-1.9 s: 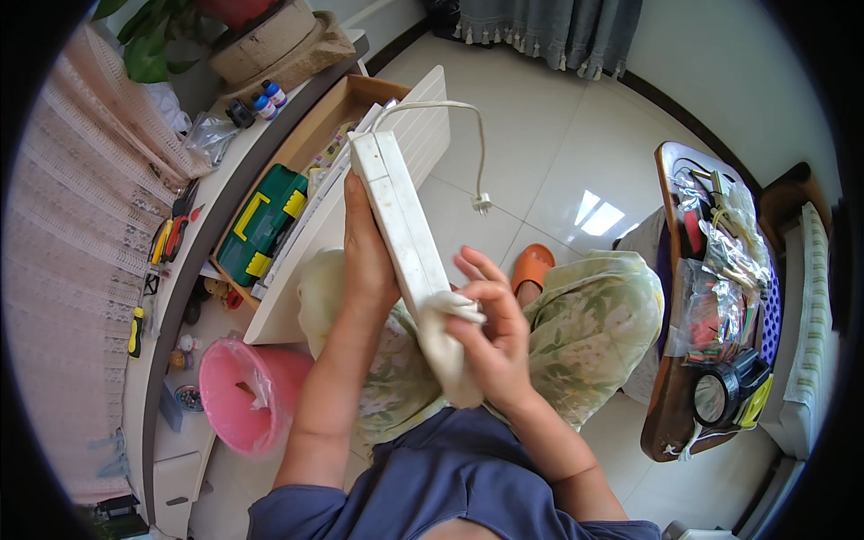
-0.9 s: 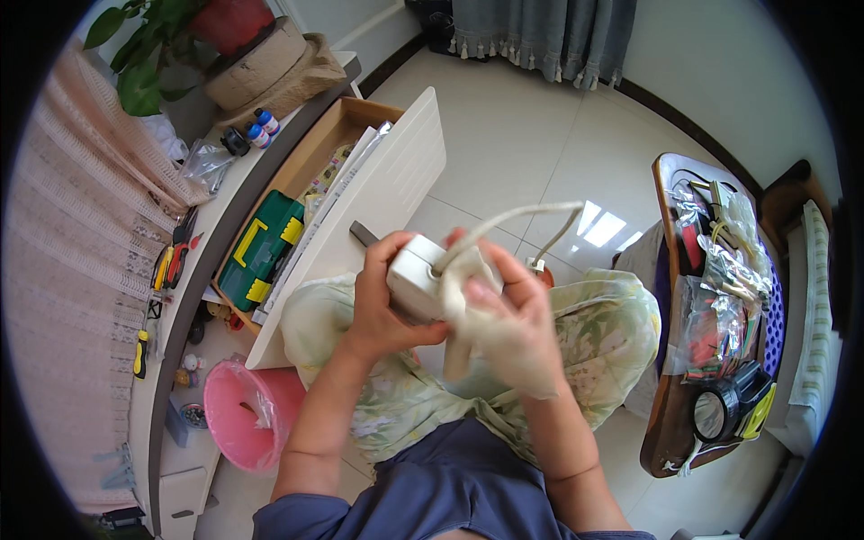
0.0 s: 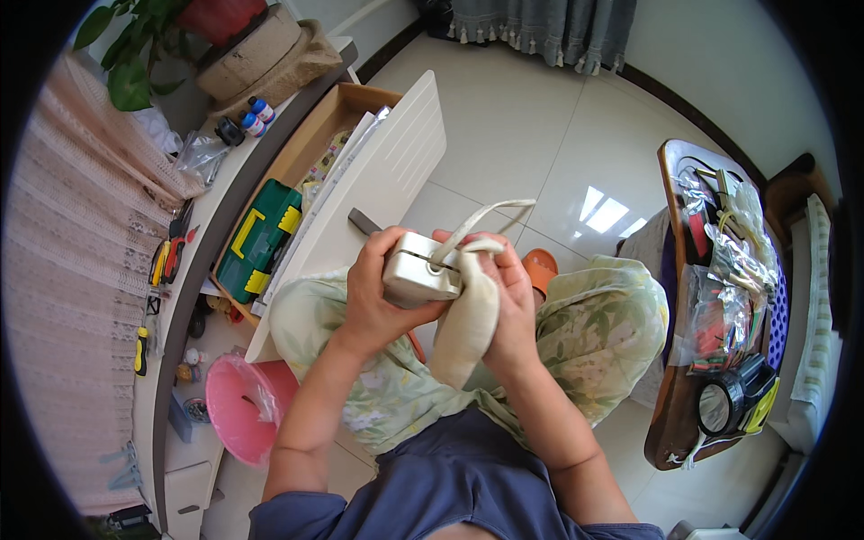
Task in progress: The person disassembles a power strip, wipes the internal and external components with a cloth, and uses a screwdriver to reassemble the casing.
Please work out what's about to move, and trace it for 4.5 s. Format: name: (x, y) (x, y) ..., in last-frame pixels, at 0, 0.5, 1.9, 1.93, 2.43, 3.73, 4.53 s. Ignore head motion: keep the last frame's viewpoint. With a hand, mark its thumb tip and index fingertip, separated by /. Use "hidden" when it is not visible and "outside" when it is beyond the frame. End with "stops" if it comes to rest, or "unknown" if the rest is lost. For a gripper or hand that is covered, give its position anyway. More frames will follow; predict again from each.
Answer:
white power strip with cord: (419, 274) (428, 279) (421, 278) (417, 275) (416, 256) (418, 241) (418, 238)
beige wiping cloth: (467, 317) (468, 313) (453, 295) (453, 295) (443, 293) (429, 300) (432, 292)
left hand: (449, 300)/(405, 230) (455, 313)/(420, 239) (431, 273)/(400, 251) (432, 272)/(397, 248) (428, 264)/(401, 223) (394, 240)/(405, 230) (391, 231)/(402, 225)
right hand: (489, 250)/(467, 242) (468, 268)/(478, 260) (455, 283)/(472, 271) (454, 280)/(474, 269) (456, 258)/(470, 251) (422, 257)/(444, 246) (419, 248)/(443, 238)

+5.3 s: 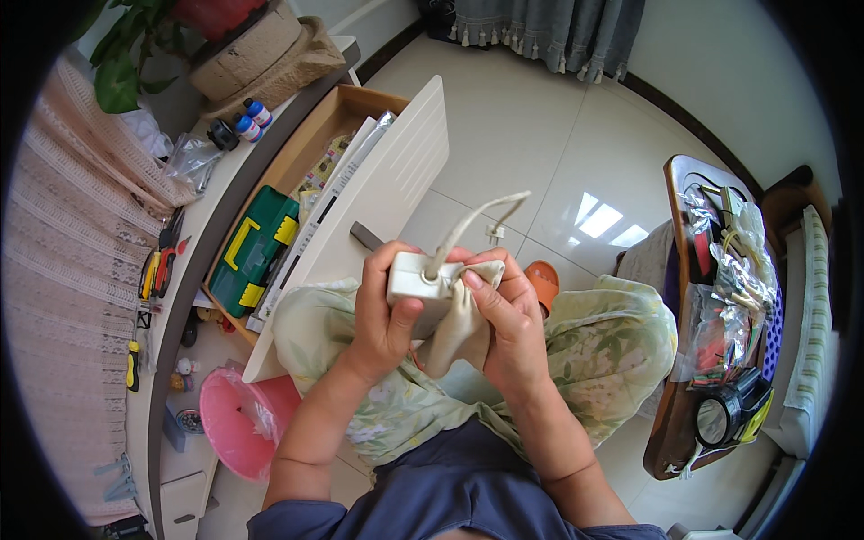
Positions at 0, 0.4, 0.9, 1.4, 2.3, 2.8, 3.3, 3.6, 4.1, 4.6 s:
white power strip with cord: (423, 286) (431, 299) (453, 318) (459, 319) (425, 330) (440, 318) (447, 311) stops
beige wiping cloth: (460, 320) (470, 344) (485, 350) (478, 361) (480, 297) (479, 297) (510, 306) (497, 296) (509, 300) (483, 327)
left hand: (420, 305)/(406, 248) (440, 307)/(431, 260) (451, 331)/(449, 272) (466, 335)/(461, 276) (440, 304)/(454, 275) (449, 323)/(452, 276) (454, 323)/(451, 266) (459, 337)/(453, 271) (466, 339)/(457, 272) (467, 348)/(460, 278)
right hand: (469, 272)/(468, 263) (463, 290)/(454, 277) (502, 276)/(489, 273) (482, 284)/(474, 284) (477, 311)/(475, 292) (486, 308)/(481, 284) (520, 306)/(525, 287) (482, 332)/(491, 295) (490, 343)/(498, 315) (501, 345)/(499, 323)

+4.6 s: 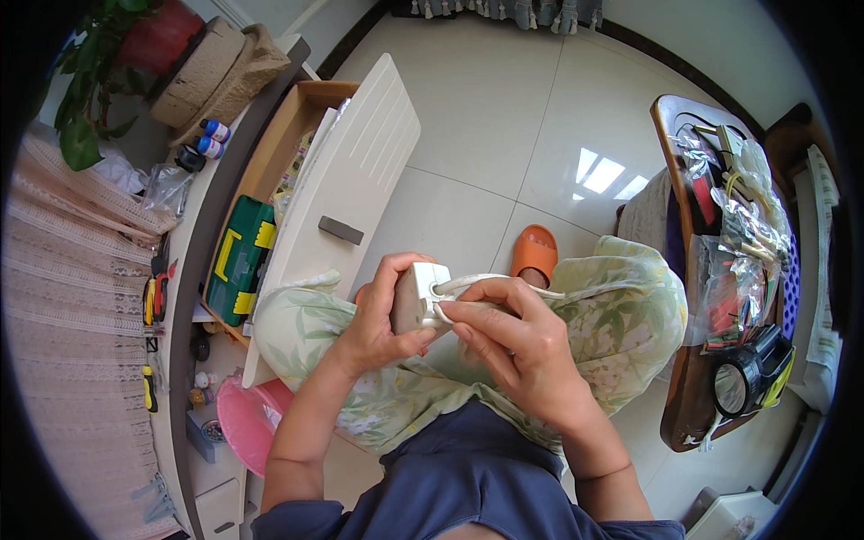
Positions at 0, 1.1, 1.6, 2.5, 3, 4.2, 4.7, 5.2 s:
white power strip with cord: (419, 300) (436, 312) (437, 320) (416, 309) (420, 305) (375, 241) (351, 200) (305, 255)
beige wiping cloth: (443, 313) (482, 343) (503, 294) (510, 290) (473, 321) (573, 273) (494, 203) (422, 108)
left hand: (438, 334)/(424, 260) (455, 340)/(441, 271) (450, 363)/(452, 287) (446, 340)/(397, 273) (446, 329)/(409, 265) (379, 268)/(390, 192) (371, 235)/(357, 151) (292, 151)/(360, 182)
right hand: (467, 330)/(459, 307) (476, 319)/(501, 299) (492, 362)/(499, 358) (503, 331)/(527, 343) (494, 334)/(501, 324) (543, 221)/(537, 238) (480, 152)/(465, 182) (435, 117)/(424, 94)

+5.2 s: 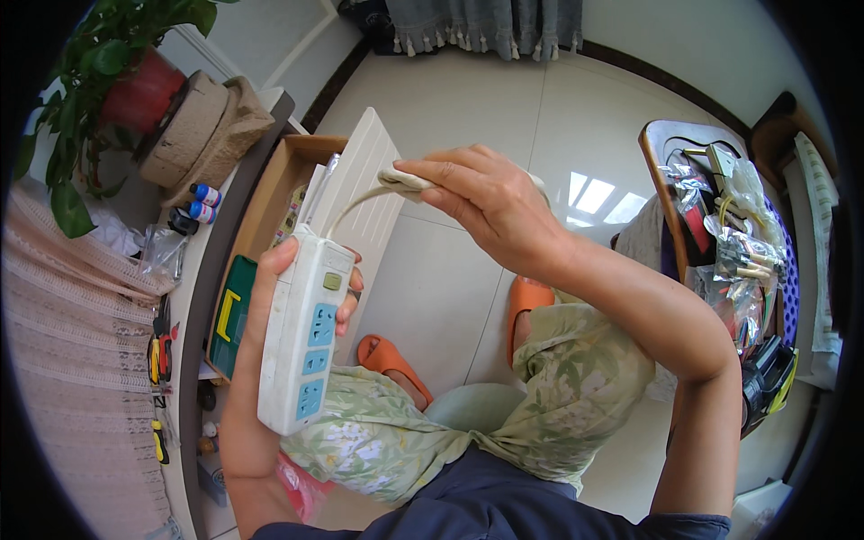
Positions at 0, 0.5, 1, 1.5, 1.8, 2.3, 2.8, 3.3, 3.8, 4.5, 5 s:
white power strip with cord: (306, 333) (316, 372) (325, 380) (336, 384) (341, 392) (348, 408) (359, 413) (371, 421) (369, 424) (369, 421) (355, 445)
beige wiping cloth: (409, 184) (474, 231) (383, 257) (443, 273) (431, 289) (481, 303) (475, 320) (412, 320) (432, 323) (435, 309) (493, 311)
left hand: (283, 232)/(354, 255) (328, 268)/(400, 285) (340, 280)/(417, 308) (352, 289)/(415, 322) (367, 298)/(433, 336) (353, 319)/(426, 359) (401, 342)/(427, 363) (423, 352)/(431, 380) (416, 357)/(424, 386) (411, 344)/(424, 378) (377, 385)/(393, 410)
right hand: (423, 194)/(410, 167) (488, 153)/(474, 176) (418, 256)/(391, 253) (472, 284)/(461, 261) (447, 311)/(445, 278) (465, 283)/(496, 273) (450, 274)/(466, 295) (465, 328)/(440, 306) (470, 324)/(444, 306) (448, 308)/(442, 299) (468, 264)/(484, 258)

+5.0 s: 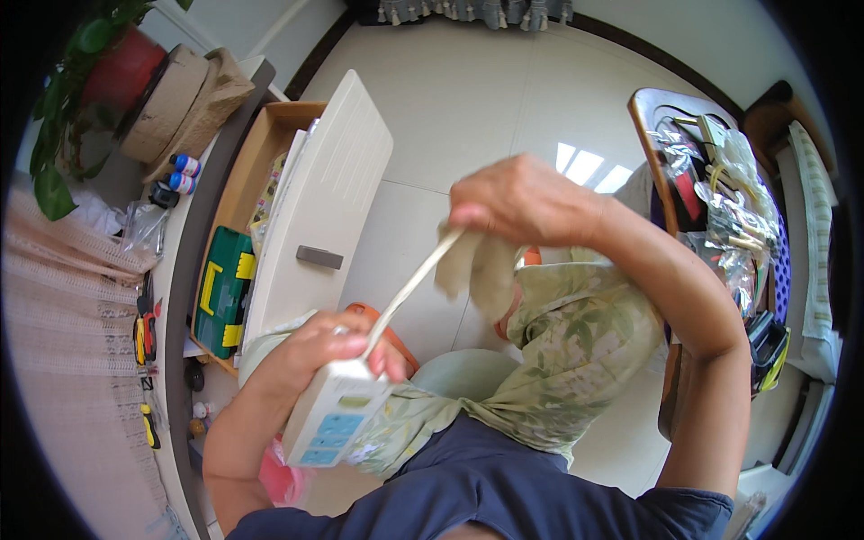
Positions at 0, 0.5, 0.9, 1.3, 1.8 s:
white power strip with cord: (337, 412) (308, 478) (311, 467) (323, 452) (384, 315)
beige wiping cloth: (479, 267) (543, 173) (524, 191) (500, 202) (560, 202)
left hand: (359, 345)/(377, 373) (304, 445)/(326, 458) (301, 421)/(326, 438) (311, 381)/(336, 412) (404, 104)/(429, 177)
right hand: (453, 216)/(469, 213) (540, 114)/(549, 136) (519, 129)/(518, 153) (510, 147)/(503, 164) (602, 175)/(581, 173)

